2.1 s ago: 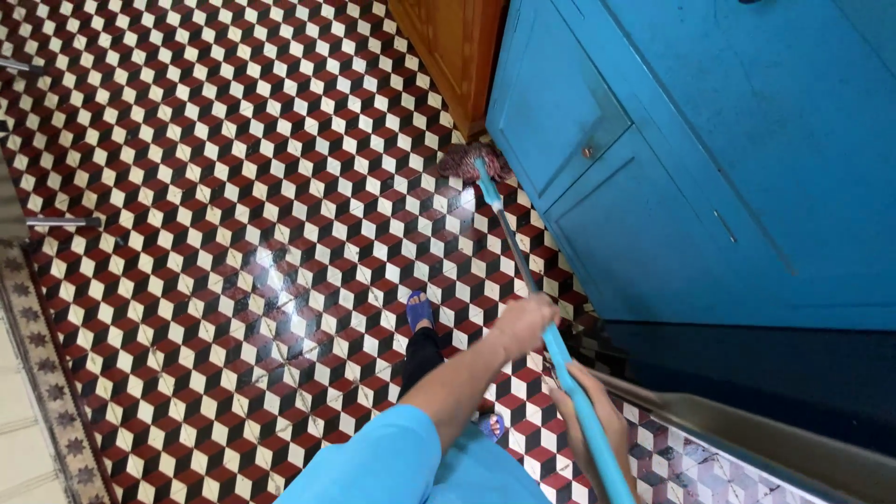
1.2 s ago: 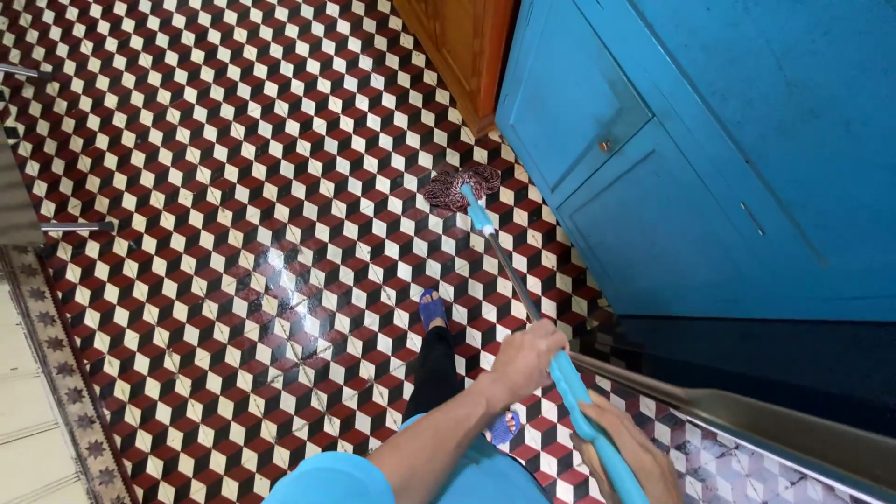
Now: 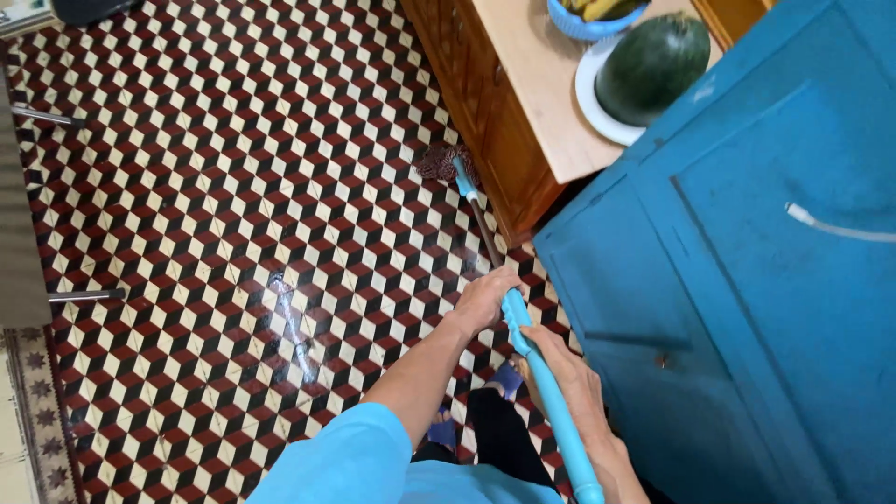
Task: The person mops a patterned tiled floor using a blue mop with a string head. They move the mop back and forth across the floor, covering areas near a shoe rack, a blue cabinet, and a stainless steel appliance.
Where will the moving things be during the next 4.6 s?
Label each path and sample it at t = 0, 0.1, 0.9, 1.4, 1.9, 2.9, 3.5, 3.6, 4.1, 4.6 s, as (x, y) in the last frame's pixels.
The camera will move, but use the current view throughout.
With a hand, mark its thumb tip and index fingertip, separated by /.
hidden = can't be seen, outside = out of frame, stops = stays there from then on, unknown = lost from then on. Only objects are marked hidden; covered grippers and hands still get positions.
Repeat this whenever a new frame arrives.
blue-handled string mop: (496, 260) (498, 244) (467, 107) (470, 147) (546, 294) (430, 96) (459, 200) (467, 222) (476, 280) (424, 195)
left hand: (497, 301)/(522, 299) (498, 286)/(524, 280) (472, 163)/(496, 153) (494, 194)/(503, 189) (609, 338)/(585, 328) (455, 119)/(465, 135) (476, 237)/(495, 229) (481, 265)/(504, 247) (498, 315)/(518, 302) (465, 228)/(465, 216)
right hand: (518, 369)/(517, 325) (522, 349)/(519, 304) (491, 162)/(488, 138) (506, 219)/(499, 187) (623, 414)/(609, 366) (466, 152)/(455, 131) (520, 273)/(499, 247) (520, 307)/(511, 275) (575, 342)/(550, 351) (454, 219)/(445, 233)

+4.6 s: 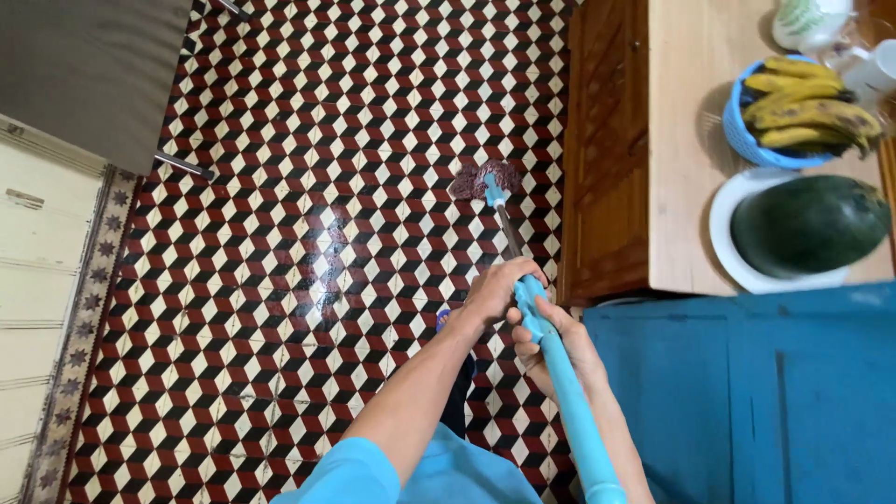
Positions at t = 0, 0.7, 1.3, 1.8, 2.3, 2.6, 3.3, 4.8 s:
blue-handled string mop: (515, 251) (495, 116) (462, 262) (419, 359) (413, 253) (404, 175) (372, 241) (325, 176)
left hand: (537, 297)/(543, 285) (515, 153)/(523, 164) (483, 291)/(499, 296) (440, 387)/(454, 394) (438, 301)/(449, 289) (419, 227)/(430, 216) (398, 287)/(412, 277) (345, 226)/(356, 219)
right hand: (536, 294)/(520, 301) (505, 184)/(515, 158) (450, 350)/(467, 312) (414, 470)/(410, 419) (401, 325)/(403, 290) (375, 227)/(388, 197) (359, 305)/(358, 287) (304, 246)/(317, 207)

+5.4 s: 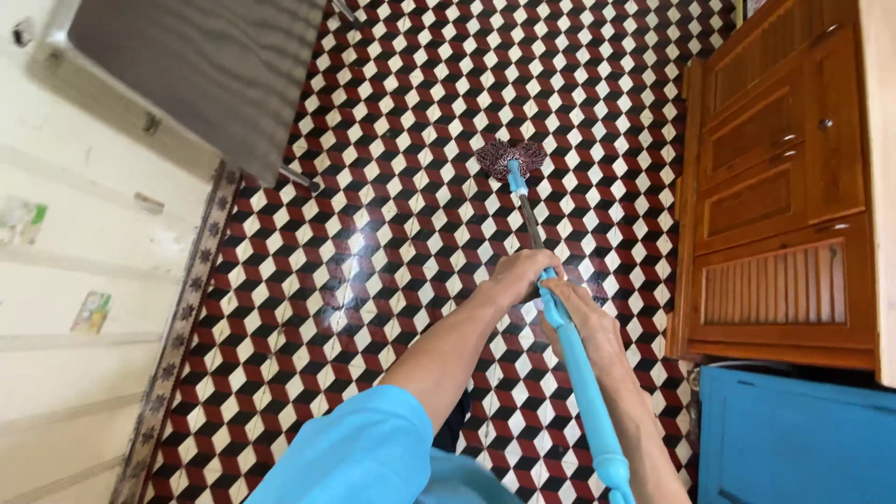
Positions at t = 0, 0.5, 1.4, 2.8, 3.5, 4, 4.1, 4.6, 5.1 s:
blue-handled string mop: (538, 244) (467, 415) (459, 225) (331, 376) (338, 173) (302, 162) (292, 184) (212, 374) (202, 308)
left hand: (548, 289)/(559, 283) (488, 441)/(493, 453) (475, 264)/(487, 265) (358, 420)/(367, 419) (370, 223)/(377, 220) (338, 208)/(347, 203) (331, 233)/(338, 228) (266, 411)/(272, 409) (243, 324)/(247, 347)
right hand: (538, 319)/(541, 280) outside/(471, 485) (429, 288)/(461, 263) (305, 496)/(311, 451) (299, 230)/(320, 196) (267, 223)/(275, 189) (254, 253)/(258, 216) outside/(160, 452) (184, 406)/(170, 364)

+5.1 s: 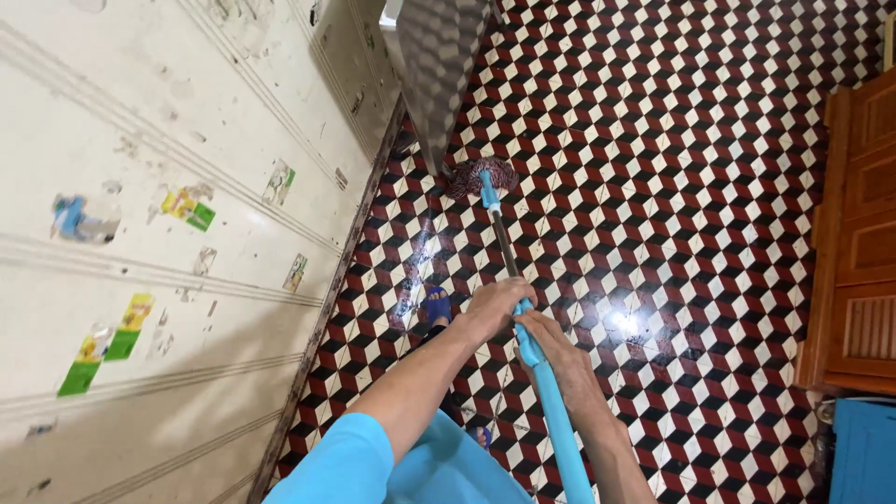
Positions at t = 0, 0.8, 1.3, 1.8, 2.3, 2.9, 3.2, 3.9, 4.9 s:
blue-handled string mop: (512, 270) (487, 136) (499, 270) (503, 338) (447, 297) (421, 263) (430, 326) (506, 248) (454, 36)
folded stainless steel table: (438, 50) (438, 50) (438, 50) (438, 50) (438, 50) (438, 50) (438, 50) (438, 50) outside
left hand: (529, 289)/(529, 311) (500, 180)/(513, 176) (514, 311)/(524, 310) (529, 360)/(529, 385) (465, 345)/(479, 340) (453, 303)/(463, 293) (478, 345)/(479, 367) (526, 282)/(518, 296) (426, 51)/(400, 50)
right hand: (518, 354)/(514, 315) (481, 182)/(498, 154) (512, 362)/(513, 319) (534, 396)/(527, 401) (452, 392)/(454, 358) (428, 352)/(423, 316) (482, 416)/(459, 380) (510, 332)/(519, 295) (442, 76)/(445, 52)

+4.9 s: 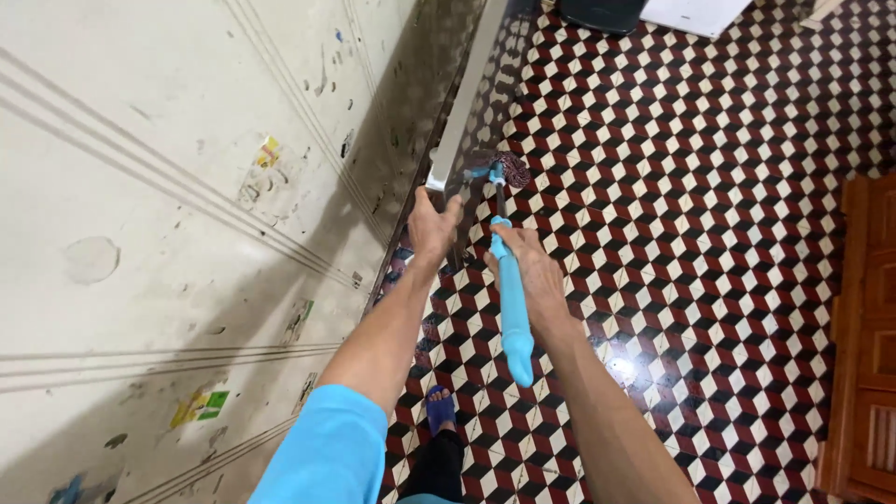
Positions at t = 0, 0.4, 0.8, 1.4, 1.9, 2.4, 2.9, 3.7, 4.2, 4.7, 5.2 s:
blue-handled string mop: (501, 214) (499, 240) (491, 304) (469, 467) outside outside outside outside outside outside outside
folded stainless steel table: (483, 105) (482, 114) (470, 164) (426, 342) outside outside outside outside (339, 404) stops
left hand: (462, 199)/(431, 191) (453, 211)/(435, 210) (436, 290)/(421, 286) (390, 479)/(369, 462) outside outside outside outside outside outside outside
right hand: (487, 256)/(490, 228) (485, 291)/(490, 259) (476, 360)/(479, 325) outside/(456, 488) outside outside outside outside outside outside outside

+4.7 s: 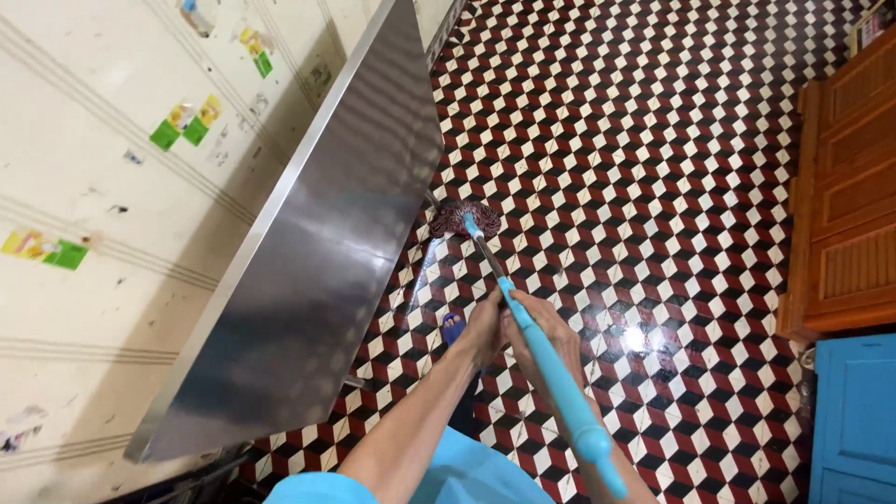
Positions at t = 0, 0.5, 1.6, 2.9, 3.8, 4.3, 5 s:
blue-handled string mop: (500, 274) (510, 150) (482, 49) (497, 54) (501, 23) (501, 16) (525, 76)
left hand: (503, 287)/(517, 300) (530, 200)/(528, 145) (498, 104)/(501, 95) (514, 109)/(521, 97) (508, 67)/(520, 56) (514, 78)/(518, 65) (548, 127)/(546, 85)
right hand: (507, 317)/(507, 295) (529, 177)/(536, 157) (507, 53)/(502, 40) (522, 62)/(519, 36) (518, 34)/(524, 21) (511, 17)/outside (537, 105)/(542, 88)

